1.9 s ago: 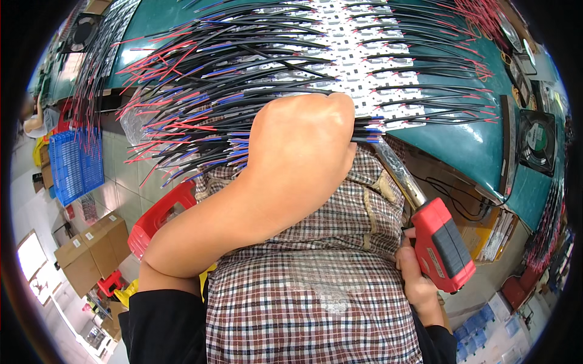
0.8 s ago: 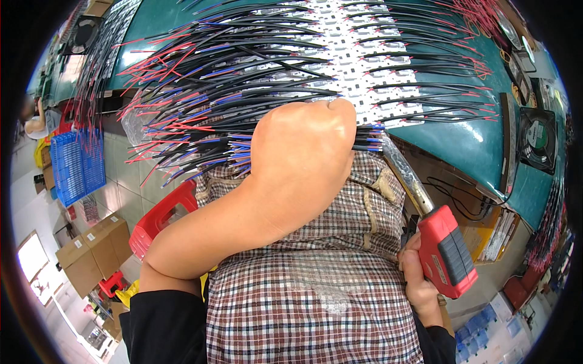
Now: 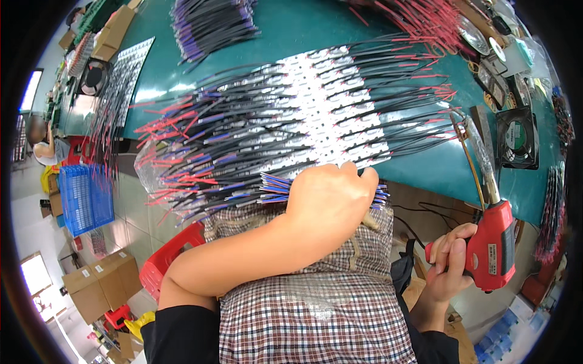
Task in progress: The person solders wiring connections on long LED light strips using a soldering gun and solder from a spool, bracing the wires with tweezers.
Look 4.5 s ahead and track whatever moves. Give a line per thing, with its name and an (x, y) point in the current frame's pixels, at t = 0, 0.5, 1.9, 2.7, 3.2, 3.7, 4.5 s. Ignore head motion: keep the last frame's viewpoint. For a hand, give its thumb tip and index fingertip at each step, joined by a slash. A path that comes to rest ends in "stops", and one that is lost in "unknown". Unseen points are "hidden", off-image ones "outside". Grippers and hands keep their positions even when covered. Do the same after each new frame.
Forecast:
red soldering gun: (494, 233) (495, 227) (497, 211) (493, 198) (493, 186) (491, 180) (492, 174)
bundle of black wires with blue tips: (284, 190) (246, 208) (241, 177) (249, 142) (248, 139) (227, 155) (233, 134)
white LED strip panel with wires: (319, 116) (315, 115) (310, 109) (336, 117) (342, 113) (323, 113) (326, 111)
left hand: (347, 195)/(364, 174) (316, 191)/(316, 192) (309, 157)/(307, 127) (317, 122)/(322, 99) (320, 132)/(315, 103) (305, 132)/(279, 91) (320, 105)/(282, 63)
right hand: (460, 240)/(461, 230) (462, 232)/(463, 222) (465, 218)/(466, 205) (462, 208)/(463, 194) (461, 197)/(463, 186) (460, 191)/(461, 180) (459, 188)/(460, 175)

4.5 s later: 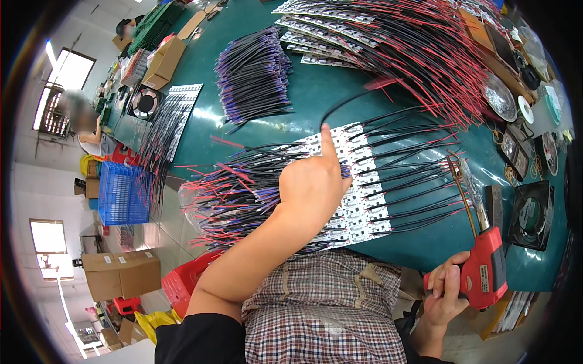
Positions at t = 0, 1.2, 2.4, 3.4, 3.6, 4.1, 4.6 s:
red soldering gun: (486, 256) (459, 260) (456, 250) (417, 229) (416, 226) (412, 228) (418, 230)
bundle of black wires with blue tips: (272, 194) (243, 186) (322, 79) (334, 143) (336, 143) (348, 142) (353, 141)
white LED strip panel with wires: (350, 188) (320, 199) stops
left hand: (348, 176)/(319, 134) (259, 178)/(250, 153) (332, 81)/(331, 86) (328, 153)/(316, 149) (327, 153)/(315, 149) (328, 152)/(319, 147) (329, 152)/(320, 146)
right hand: (451, 266)/(456, 254) (421, 270)/(428, 259) (415, 263)/(423, 250) (381, 254)/(387, 242) (379, 251)/(383, 247) (375, 255)/(384, 240) (384, 255)/(390, 239)

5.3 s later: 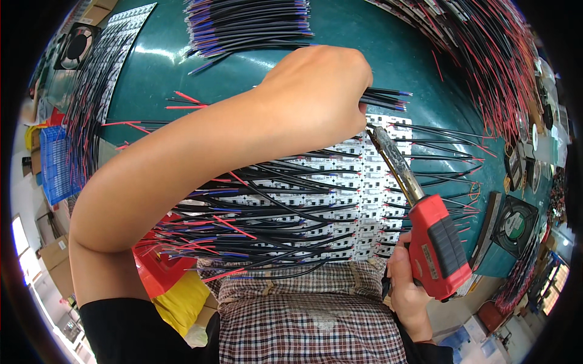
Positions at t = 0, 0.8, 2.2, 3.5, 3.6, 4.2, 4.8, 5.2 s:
red soldering gun: (434, 231) (433, 233) (454, 246) (430, 243) (433, 245) (426, 244) (437, 252) (445, 252)
bundle of black wires with blue tips: (379, 98) (385, 106) (394, 73) (387, 126) (388, 125) (387, 128) (387, 127) (381, 107)
left hand: (351, 110)/(343, 101) (352, 112)/(337, 103) (377, 86)/(360, 72) (353, 133)/(338, 121) (355, 133)/(340, 120) (354, 134)/(341, 122) (353, 133)/(339, 122) (367, 124)/(352, 109)
right hand: (397, 249)/(401, 242) (387, 255)/(396, 244) (412, 262)/(416, 252) (381, 267)/(390, 252) (385, 265)/(395, 250) (379, 268)/(386, 257) (395, 264)/(400, 263) (403, 265)/(415, 248)

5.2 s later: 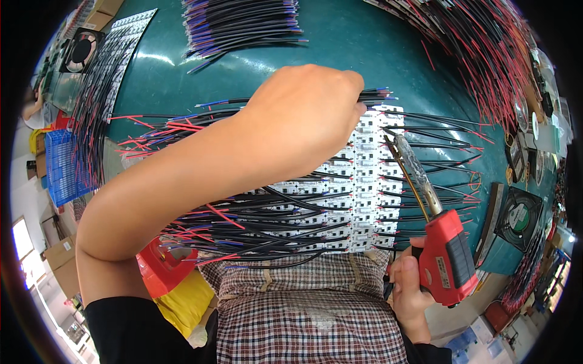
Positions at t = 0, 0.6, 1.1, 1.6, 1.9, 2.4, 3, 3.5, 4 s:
red soldering gun: (445, 244) (432, 254) (423, 246) (423, 247) (425, 249) (421, 250) (425, 249) (418, 248) (424, 250)
bundle of black wires with blue tips: (371, 96) (363, 127) (370, 133) (375, 138) (376, 135) (374, 132) (375, 131) stops
left hand: (357, 112)/(343, 99) (341, 137)/(328, 124) (342, 142)/(330, 128) (345, 143)/(332, 130) (333, 139)/(331, 134) (344, 141)/(334, 125) (343, 137)/(330, 125) stops
right hand: (403, 258)/(415, 240) (388, 271)/(401, 248) (376, 266)/(384, 253) (374, 270)/(379, 256) (383, 266)/(389, 251) (376, 269)/(381, 258) (384, 266)/(386, 255) (375, 270)/(381, 257) (384, 266)/(389, 254)

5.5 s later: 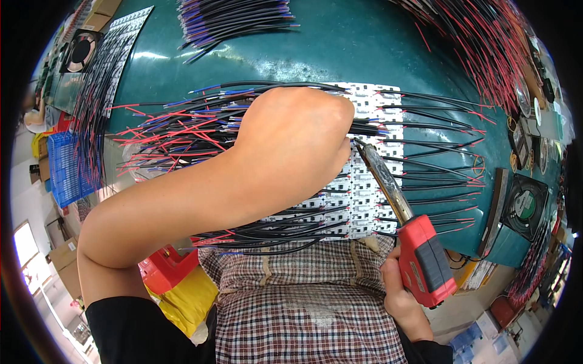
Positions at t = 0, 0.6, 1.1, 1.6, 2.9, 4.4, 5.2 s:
red soldering gun: (421, 248) (425, 252) (423, 250) (425, 253) (425, 261) (418, 259) (437, 264)
bundle of black wires with blue tips: (363, 128) (368, 130) (366, 122) (370, 125) (360, 150) (366, 146) (365, 119)
left hand: (338, 138)/(321, 129) (339, 138)/(323, 130) (336, 133)/(323, 125) (338, 135)/(325, 126) (337, 156)/(330, 142) (334, 156)/(327, 147) (346, 129)/(334, 122)
right hand: (377, 267)/(386, 254) (379, 267)/(387, 253) (379, 268)/(387, 257) (380, 272)/(386, 260) (379, 277)/(384, 267) (377, 274)/(384, 262) (397, 273)/(399, 273)

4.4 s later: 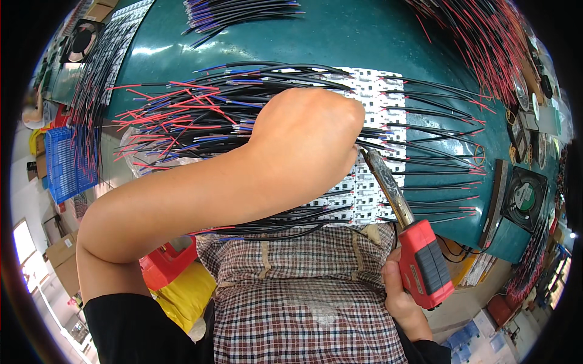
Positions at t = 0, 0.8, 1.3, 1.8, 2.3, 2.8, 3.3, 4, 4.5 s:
red soldering gun: (421, 251) (440, 255) (435, 256) (422, 252) (417, 249) (421, 254) (415, 254) (418, 255) (413, 252)
bundle of black wires with blue tips: (369, 133) (368, 104) (339, 184) (361, 136) (369, 141) (371, 143) (372, 145) (373, 149) (374, 157)
left hand: (337, 143)/(330, 134) (349, 114)/(336, 107) (330, 192)/(317, 191) (345, 150)/(336, 142) (346, 151)/(338, 150) (346, 153)/(338, 152) (346, 154)/(339, 151) (347, 158)/(342, 154) (347, 163)/(338, 165)
right hand: (379, 267)/(386, 255) (400, 265)/(402, 266) (396, 266)/(399, 268) (378, 269)/(385, 258) (376, 267)/(383, 257) (380, 271)/(389, 259) (376, 273)/(382, 260) (379, 272)/(386, 260) (377, 268)/(385, 256)

